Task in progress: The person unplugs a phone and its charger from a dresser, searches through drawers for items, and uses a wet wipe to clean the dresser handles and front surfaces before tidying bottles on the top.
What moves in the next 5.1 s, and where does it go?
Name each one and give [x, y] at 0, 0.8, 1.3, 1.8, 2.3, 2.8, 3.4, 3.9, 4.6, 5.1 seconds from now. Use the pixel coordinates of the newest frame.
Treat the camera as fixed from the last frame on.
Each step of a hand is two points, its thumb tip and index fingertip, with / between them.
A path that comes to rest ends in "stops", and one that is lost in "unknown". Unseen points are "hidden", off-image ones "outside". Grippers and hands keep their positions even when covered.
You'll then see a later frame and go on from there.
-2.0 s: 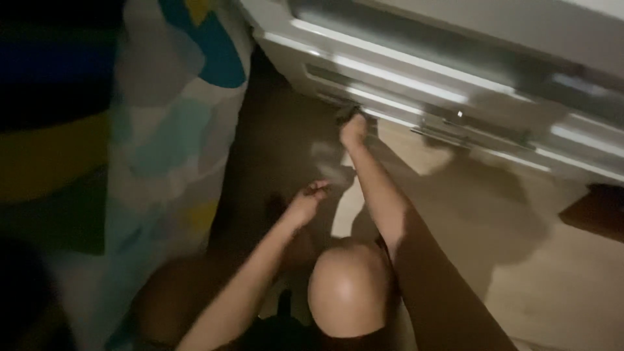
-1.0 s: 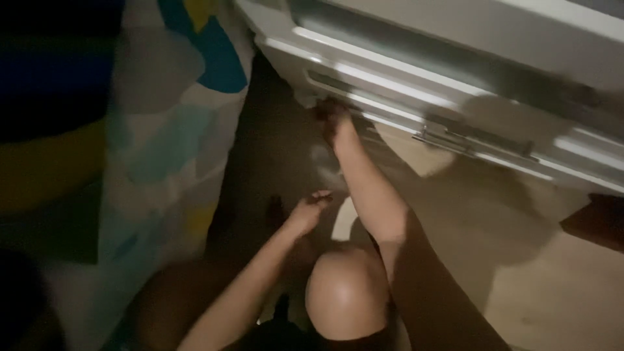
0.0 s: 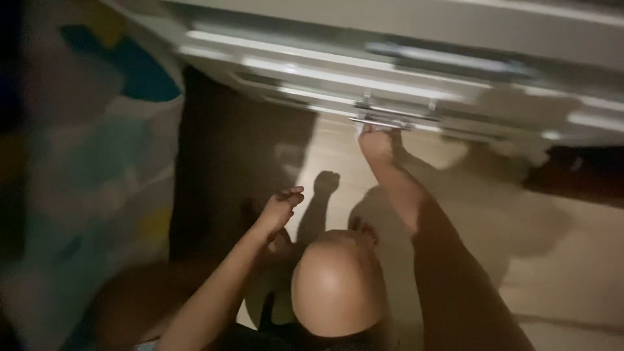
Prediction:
white wet wipe: [363, 128] [483, 138] [410, 144] [351, 183] [359, 179] [411, 119] [557, 129] [513, 150] [427, 143] [357, 137]
white drawer with glass panel: [392, 105] [392, 105] [392, 105] [392, 105] [392, 105] [392, 105] [389, 145] [382, 174] [368, 197] [348, 188]
left hand: [301, 196]/[303, 190] [309, 201]/[309, 193] [304, 200]/[305, 190] [341, 181]/[342, 175] [339, 194]/[341, 180] [359, 129]/[360, 115] [368, 144]/[371, 144] [365, 173]/[365, 169] [315, 178]/[330, 175] [315, 175]/[334, 165]
right hand: [371, 136]/[372, 116] [476, 127]/[489, 122] [424, 162]/[419, 143] [361, 187]/[359, 178] [370, 180]/[373, 166] [398, 113]/[407, 107] [571, 138]/[571, 121] [513, 166]/[523, 165] [396, 154]/[395, 165] [280, 136]/[291, 147]

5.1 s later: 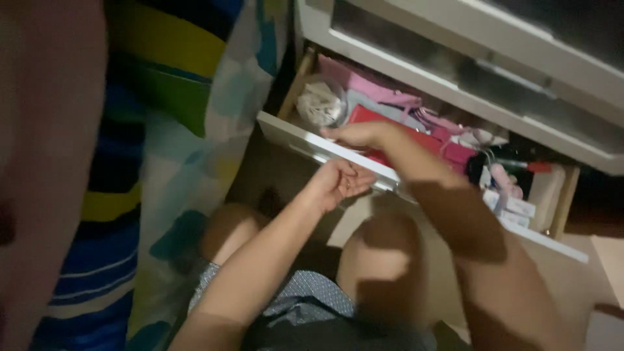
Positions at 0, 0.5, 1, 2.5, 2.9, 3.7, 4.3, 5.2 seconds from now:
white wet wipe: [386, 153] [334, 127] [439, 145] outside [542, 27] [355, 162] hidden hidden
white drawer with glass panel: [390, 182] [389, 171] [421, 142] [592, 122] [592, 122] hidden hidden hidden
left hand: [353, 170]/[369, 167] [352, 156]/[366, 153] [369, 116]/[371, 115] [473, 76]/[488, 55] [443, 78]/[459, 71] [362, 188]/[367, 185] unknown
right hand: [325, 132]/[324, 146] [346, 129]/[347, 123] [469, 149]/[464, 140] outside [542, 41]/[560, 13] [366, 165]/[358, 151] unknown

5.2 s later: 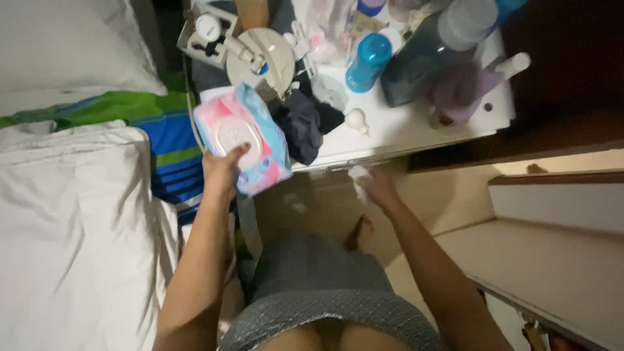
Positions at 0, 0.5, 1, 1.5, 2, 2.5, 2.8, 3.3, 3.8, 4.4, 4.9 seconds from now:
white wet wipe: [359, 180] [397, 220] hidden hidden hidden hidden [540, 75] [478, 149] [366, 220] [352, 230] [350, 251]
pink and blue wet wipes pack: [241, 139] [361, 181] [457, 183] [470, 162] [490, 105] [452, 98] [474, 115] stops
small white-capped bottle: [509, 67] [509, 67] [509, 67] hidden hidden hidden hidden [406, 176] hidden hidden [289, 269]
left hand: [246, 148]/[233, 134] [371, 178]/[366, 162] [475, 168]/[465, 151] [493, 108]/[505, 79] [476, 130]/[474, 119] [469, 128]/[475, 101] [460, 140]/[471, 122] [374, 182]/[377, 173] [356, 206]/[365, 196] [320, 242]/[322, 226] [305, 261]/[298, 252]
right hand: [360, 180]/[357, 172] [383, 190]/[378, 173] [486, 185]/[479, 180] [493, 160]/[493, 155] [495, 112]/[527, 98] [470, 105]/[484, 91] [512, 84]/[537, 62] [478, 157]/[484, 149] [368, 235]/[366, 229] [354, 230]/[352, 219] [346, 249]/[344, 243]

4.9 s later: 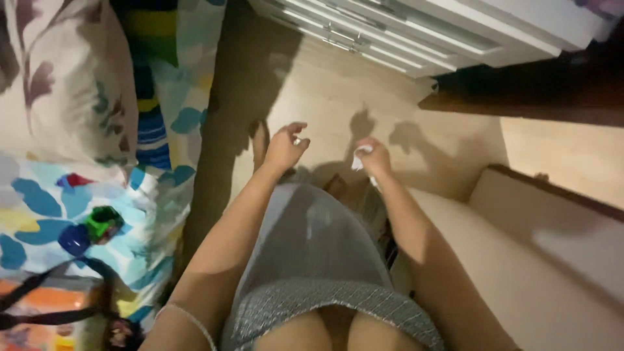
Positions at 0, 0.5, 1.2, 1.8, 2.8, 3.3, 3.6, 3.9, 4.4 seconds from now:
white wet wipe: [361, 159] [335, 164] [315, 168] [336, 98] outside outside outside outside outside
small white-capped bottle: [295, 139] [293, 152] [297, 157] [280, 20] hidden hidden hidden hidden hidden
left hand: [308, 141]/[304, 126] [295, 164]/[289, 155] [292, 166]/[287, 157] [326, 88]/[314, 67] outside outside outside outside outside
right hand: [358, 153]/[358, 146] [322, 174]/[319, 169] [312, 166]/[309, 155] [325, 104]/[327, 73] outside outside outside outside outside

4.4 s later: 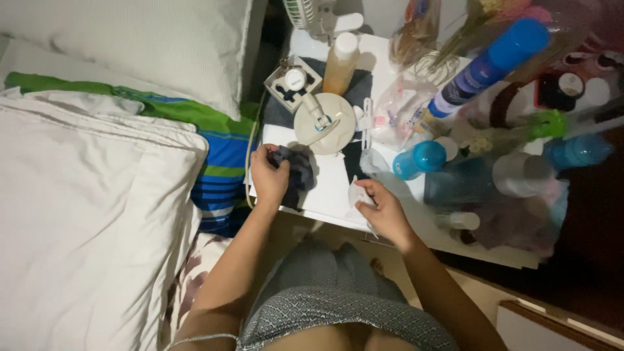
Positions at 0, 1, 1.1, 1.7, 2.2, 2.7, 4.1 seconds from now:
white wet wipe: [360, 198] [359, 208] [358, 228] [384, 259] [402, 281] [434, 287] [393, 269]
white drawer with glass panel: [369, 233] [369, 233] [369, 233] [389, 236] [385, 249] [376, 247] [368, 245]
dark grey cloth: [291, 174] [273, 175] stops
flat beige stick: [323, 135] [324, 141] [342, 143] [356, 152] [411, 238] [438, 240] hidden
left hand: [285, 163]/[277, 150] [320, 145]/[319, 140] [336, 154]/[332, 146] [346, 167]/[340, 165] [397, 245]/[396, 236] [420, 246]/[412, 244] [351, 260]/[346, 253]
right hand: [357, 204]/[356, 185] [363, 212]/[359, 196] [359, 225]/[353, 213] [398, 263]/[397, 242] [400, 278]/[397, 259] [437, 280]/[432, 274] [400, 258]/[398, 252]

